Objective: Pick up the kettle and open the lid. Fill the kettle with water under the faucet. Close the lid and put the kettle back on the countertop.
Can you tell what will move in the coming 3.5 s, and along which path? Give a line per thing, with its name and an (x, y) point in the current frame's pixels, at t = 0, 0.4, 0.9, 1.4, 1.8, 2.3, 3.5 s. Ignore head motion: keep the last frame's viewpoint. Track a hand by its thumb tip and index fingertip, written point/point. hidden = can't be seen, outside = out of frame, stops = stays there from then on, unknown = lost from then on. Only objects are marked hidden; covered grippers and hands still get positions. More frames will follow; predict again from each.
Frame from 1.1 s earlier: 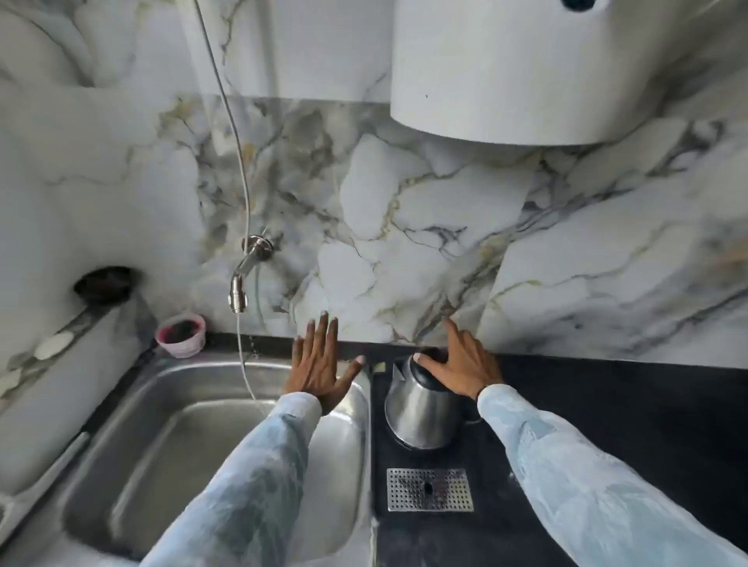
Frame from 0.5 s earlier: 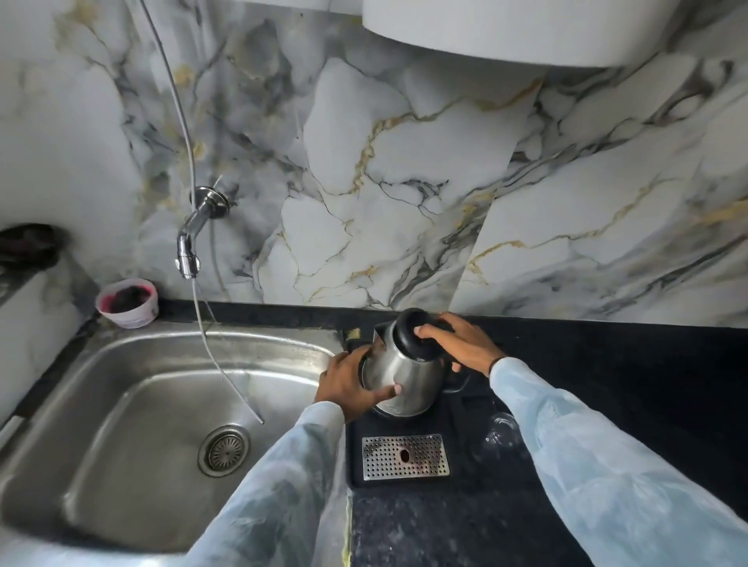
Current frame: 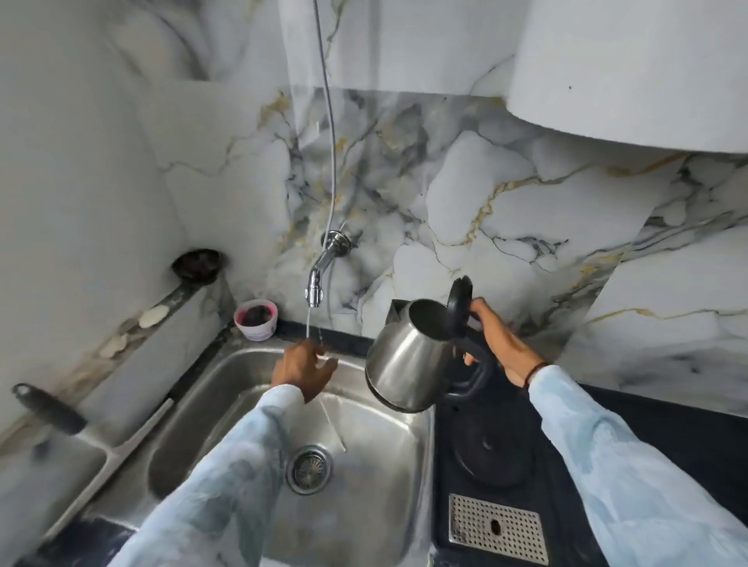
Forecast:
stainless steel kettle with black lid and handle: (415, 359) (326, 389) (305, 351) (298, 349) (299, 352) (296, 352) (397, 382)
left hand: (335, 363)/(323, 362) (311, 295)/(292, 299) (313, 297)/(295, 300) (288, 274)/(265, 236) (302, 296)/(300, 288) (311, 297)/(301, 297) (374, 349)/(372, 349)
right hand: (466, 300)/(454, 339) (369, 319)/(354, 345) (348, 306)/(333, 318) (340, 297)/(323, 315) (340, 296)/(323, 315) (336, 295)/(322, 316) (410, 388)/(421, 344)

